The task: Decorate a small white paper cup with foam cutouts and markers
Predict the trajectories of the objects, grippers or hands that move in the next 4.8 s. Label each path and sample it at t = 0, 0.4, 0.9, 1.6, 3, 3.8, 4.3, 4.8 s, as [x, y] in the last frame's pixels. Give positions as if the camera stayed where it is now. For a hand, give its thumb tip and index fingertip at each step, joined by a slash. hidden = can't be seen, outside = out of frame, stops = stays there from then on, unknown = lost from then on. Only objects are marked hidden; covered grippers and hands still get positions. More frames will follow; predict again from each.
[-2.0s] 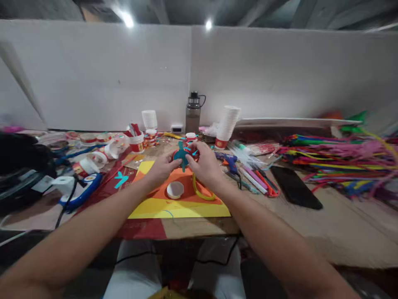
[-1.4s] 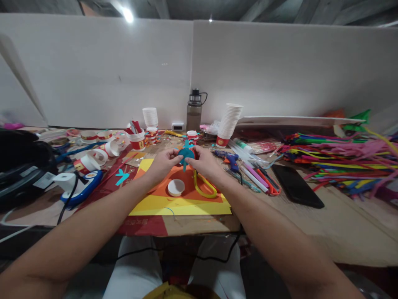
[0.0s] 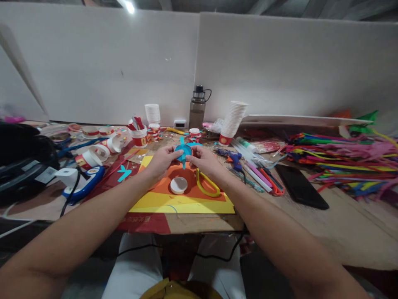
red paper cup piece with teal cutout: [183, 153] [182, 152] [181, 153] [171, 148] [167, 146] [169, 147] [173, 148] [175, 149]
blue hot glue gun: [234, 158] [234, 158] [234, 158] [234, 158] [231, 152] [217, 137] [209, 143] [206, 146]
left hand: [186, 151]/[181, 153] [185, 151]/[183, 151] [184, 151]/[181, 150] [174, 145]/[174, 144] [169, 147]/[170, 141] [166, 140]/[174, 141] [169, 139]/[177, 142] [173, 140]/[179, 140]
right hand: [185, 157]/[186, 153] [185, 157]/[185, 152] [184, 156]/[185, 153] [192, 150]/[191, 151] [225, 155]/[228, 156] [212, 149]/[213, 143] [205, 154]/[205, 150] [203, 156]/[202, 151]

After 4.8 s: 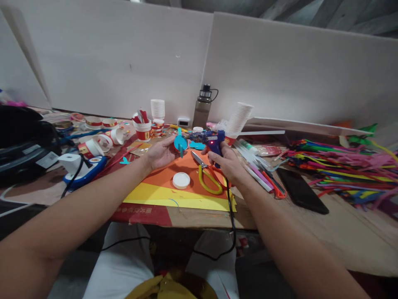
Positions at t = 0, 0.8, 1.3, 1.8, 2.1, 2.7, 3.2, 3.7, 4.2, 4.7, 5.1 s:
left hand: [178, 135]/[184, 135] [179, 138]/[183, 135] [180, 139]/[186, 140] [178, 140]/[189, 142] [178, 141]/[188, 143] [176, 141]/[190, 142] stops

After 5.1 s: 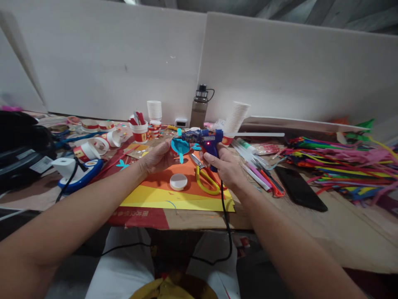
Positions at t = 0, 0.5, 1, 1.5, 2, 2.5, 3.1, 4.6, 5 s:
red paper cup piece with teal cutout: [180, 146] [178, 146] [178, 140] [179, 142] [179, 142] [179, 141] [177, 139] stops
left hand: [172, 141]/[185, 139] [170, 140]/[185, 140] [171, 137]/[177, 137] [175, 139]/[182, 139] [172, 137]/[181, 141] [172, 136]/[182, 139] [174, 138]/[176, 135] [180, 143]/[175, 131] [181, 144]/[176, 132]
right hand: [203, 153]/[205, 151] [202, 155]/[203, 154] [207, 150]/[206, 146] [204, 150]/[205, 146] [205, 151]/[204, 145] [204, 152]/[203, 143] stops

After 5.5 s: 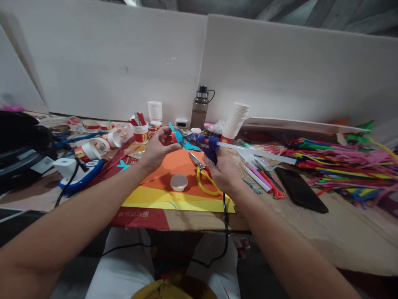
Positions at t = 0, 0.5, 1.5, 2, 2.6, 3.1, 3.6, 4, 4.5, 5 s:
red paper cup piece with teal cutout: [177, 137] [175, 135] [169, 146] [170, 148] [173, 152] [169, 146] [169, 132] [169, 131] [170, 132] [180, 143]
shallow white paper cup base: [179, 183] [179, 183] [179, 183] [179, 183] [179, 183] [179, 183] [179, 183] [179, 183] [189, 156] [194, 150]
blue hot glue gun: [208, 145] [210, 144] [201, 146] [202, 148] [204, 147] [207, 148] [235, 147] [236, 161] stops
left hand: [182, 146]/[176, 131] [179, 145]/[174, 125] [170, 144]/[178, 136] [170, 146]/[179, 139] [169, 149]/[180, 141] [170, 141]/[177, 135] [162, 127]/[171, 129] [161, 127]/[170, 129] [169, 134]/[172, 121] [180, 150]/[185, 131]
right hand: [203, 155]/[202, 143] [203, 154]/[203, 144] [201, 163]/[198, 157] [204, 164]/[201, 161] [203, 162]/[200, 158] [205, 163]/[205, 159] [230, 153]/[232, 157] [197, 160]/[200, 160] [187, 166]/[185, 147] [190, 159]/[195, 142]

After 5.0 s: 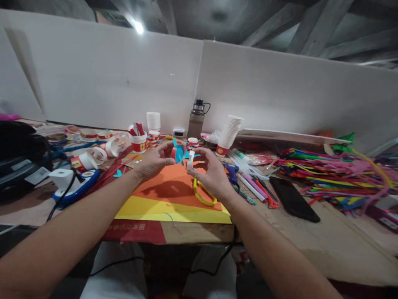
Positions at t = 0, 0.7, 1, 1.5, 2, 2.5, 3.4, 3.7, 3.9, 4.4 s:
red paper cup piece with teal cutout: [177, 154] [181, 161] [182, 162] [181, 162] [182, 163] [182, 163] [175, 154] [176, 156] [179, 158] [181, 160]
shallow white paper cup base: [190, 161] [188, 163] [188, 164] [188, 164] [188, 164] [188, 164] [177, 149] [179, 150] [182, 152] [184, 155]
left hand: [178, 161]/[182, 142] [184, 172]/[189, 148] [184, 174]/[189, 150] [184, 175]/[191, 152] [184, 175]/[190, 152] [184, 175]/[190, 152] [168, 141]/[180, 148] [170, 144]/[180, 148] [174, 149]/[183, 148] [176, 148]/[185, 150]
right hand: [187, 170]/[192, 154] [184, 171]/[190, 156] [184, 171]/[191, 156] [183, 172]/[191, 159] [183, 172]/[191, 157] [183, 172]/[191, 158] [194, 159]/[194, 155] [192, 162]/[193, 155] stops

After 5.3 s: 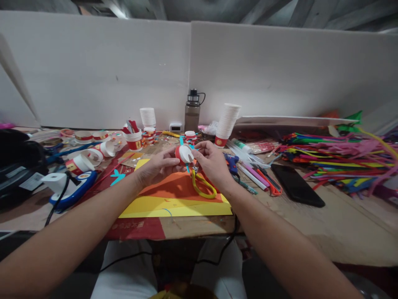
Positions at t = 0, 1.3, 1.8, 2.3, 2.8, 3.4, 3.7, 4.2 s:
red paper cup piece with teal cutout: [180, 154] [180, 158] [180, 158] [181, 159] [179, 163] stops
shallow white paper cup base: [186, 154] [186, 158] [187, 159] [188, 160] [186, 165] stops
left hand: [181, 161]/[189, 149] [184, 164]/[191, 152] [184, 167]/[189, 150] [184, 171]/[191, 146] [184, 175]/[195, 158] stops
right hand: [192, 150]/[195, 150] [194, 153]/[192, 154] [195, 152]/[193, 153] [194, 152]/[193, 144] [192, 155]/[184, 150] [193, 158]/[184, 155] stops

